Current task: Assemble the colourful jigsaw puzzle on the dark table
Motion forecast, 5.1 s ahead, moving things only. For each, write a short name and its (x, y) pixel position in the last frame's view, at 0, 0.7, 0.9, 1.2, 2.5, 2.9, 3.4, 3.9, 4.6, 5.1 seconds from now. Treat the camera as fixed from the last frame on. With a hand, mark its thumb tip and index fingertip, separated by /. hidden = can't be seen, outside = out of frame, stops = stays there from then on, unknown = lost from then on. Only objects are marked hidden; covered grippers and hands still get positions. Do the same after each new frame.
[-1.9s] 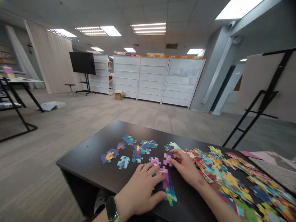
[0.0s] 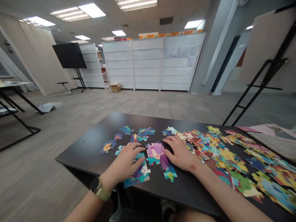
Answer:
dark blue puzzle piece with teal markings: (166, 133) (166, 133) (166, 133) (166, 133) (159, 150) (158, 148) (157, 149) (157, 149) (158, 147) (163, 140)
left hand: (145, 157)/(147, 151) (142, 164)/(146, 154) (141, 164)/(146, 154) (140, 164)/(146, 154) (154, 157)/(156, 146) (154, 154)/(152, 140) (157, 156)/(151, 146) (158, 159)/(150, 146) (155, 154)/(151, 149) (160, 165)/(154, 168)
right hand: (166, 147)/(163, 140) (179, 142)/(177, 139) (177, 145)/(175, 143) (186, 143)/(182, 141) (157, 148)/(157, 146) (159, 156)/(155, 144) (159, 152)/(156, 145) (161, 150)/(158, 144) (162, 147)/(160, 141) (165, 140)/(165, 138)

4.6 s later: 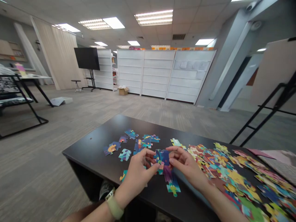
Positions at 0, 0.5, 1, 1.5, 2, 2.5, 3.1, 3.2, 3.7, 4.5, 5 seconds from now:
dark blue puzzle piece with teal markings: (162, 157) (168, 150) (166, 146) (145, 134) (145, 135) (148, 130) (160, 126) (159, 126) (158, 128) (157, 131) (164, 147)
left hand: (160, 164)/(156, 157) (165, 176)/(159, 179) (153, 160)/(150, 150) (155, 163)/(155, 155) (157, 165)/(155, 154) (157, 165)/(156, 153) (156, 165)/(156, 154) (156, 165)/(156, 154) (155, 166)/(155, 154) (155, 165)/(156, 153) (159, 169)/(159, 154)
right hand: (169, 157)/(166, 151) (172, 151)/(171, 148) (169, 145)/(169, 143) (147, 131)/(145, 131) (147, 132)/(144, 132) (151, 127)/(151, 126) (163, 124)/(163, 123) (163, 123)/(162, 124) (162, 124)/(161, 125) (158, 125)/(157, 127) (165, 144)/(164, 144)

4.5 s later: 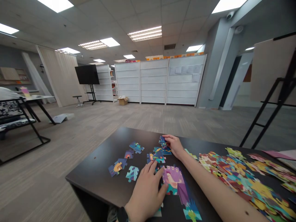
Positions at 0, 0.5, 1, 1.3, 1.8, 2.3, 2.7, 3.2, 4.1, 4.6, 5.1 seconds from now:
dark blue puzzle piece with teal markings: (163, 141) (173, 159) (171, 159) (173, 157) (174, 162) (174, 164) (173, 163) (175, 163) (175, 163) (175, 162) (171, 155)
left hand: (167, 184)/(165, 168) (171, 188)/(169, 169) (168, 189)/(168, 173) (168, 189)/(168, 172) (168, 190)/(168, 173) (168, 190)/(168, 173) (168, 188)/(168, 174) (186, 189)/(183, 175) (184, 188)/(182, 174) (182, 187)/(181, 174) (160, 159)/(160, 156)
right hand: (163, 135)/(162, 137) (174, 157)/(172, 156) (174, 157)/(170, 157) (177, 157)/(170, 150) (179, 164)/(177, 160) (178, 164)/(175, 161) (178, 164)/(176, 165) (181, 165)/(175, 162) (181, 168)/(174, 161) (182, 166)/(175, 159) (174, 156)/(173, 152)

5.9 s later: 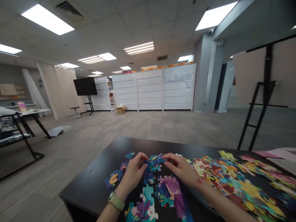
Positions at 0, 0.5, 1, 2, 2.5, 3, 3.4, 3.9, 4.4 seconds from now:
dark blue puzzle piece with teal markings: (160, 160) (171, 166) (171, 168) (158, 165) (149, 158) (147, 156) (149, 159) stops
blue and teal puzzle piece: (149, 165) (154, 174) (161, 186) (144, 192) stops
small dark blue patterned puzzle piece: (130, 155) (130, 155) (130, 155) (130, 155) (130, 155) (130, 155) (130, 155) (131, 153) (139, 158)
left hand: (146, 165)/(149, 161) (167, 185)/(170, 178) (166, 188)/(166, 186) (148, 169)/(150, 167) (150, 160)/(151, 155) (146, 156)/(147, 154) (147, 158)/(147, 158) (133, 152)/(131, 149) (137, 162)/(143, 157)
right hand: (165, 164)/(161, 161) (175, 166)/(170, 162) (175, 169)/(172, 166) (163, 165)/(161, 163) (166, 159)/(163, 157) (166, 161)/(163, 159) stops

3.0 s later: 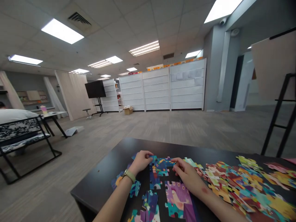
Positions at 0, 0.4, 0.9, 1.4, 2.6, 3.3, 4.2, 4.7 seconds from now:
small dark blue patterned puzzle piece: (135, 157) (135, 157) (137, 156) (145, 161) (146, 162) (136, 168) (148, 162) (146, 160)
left hand: (152, 159)/(154, 157) (154, 162)/(153, 161) (139, 154)/(137, 151) (143, 165)/(149, 160) (146, 168)/(149, 157) (141, 170)/(141, 168) (147, 160)/(149, 155) (150, 164)/(148, 159)
right hand: (174, 166)/(170, 163) (173, 166)/(170, 164) (173, 164)/(170, 164) (173, 165)/(170, 164) (171, 168)/(167, 164) (165, 178)/(160, 169) stops

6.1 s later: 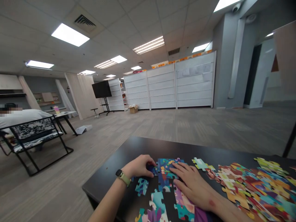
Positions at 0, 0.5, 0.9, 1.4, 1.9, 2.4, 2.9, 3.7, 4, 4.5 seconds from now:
small dark blue patterned puzzle piece: (152, 169) (152, 169) (152, 169) (149, 163) (150, 161) (153, 161) (153, 160) (154, 161) (152, 161) (146, 161)
left hand: (153, 179)/(156, 167) (154, 179)/(158, 172) (153, 183)/(156, 164) (151, 159)/(156, 155) (151, 170)/(156, 159) (156, 167)/(159, 161) (154, 166)/(158, 159) (151, 167)/(157, 158) (149, 158)/(154, 155) (167, 187)/(172, 177)

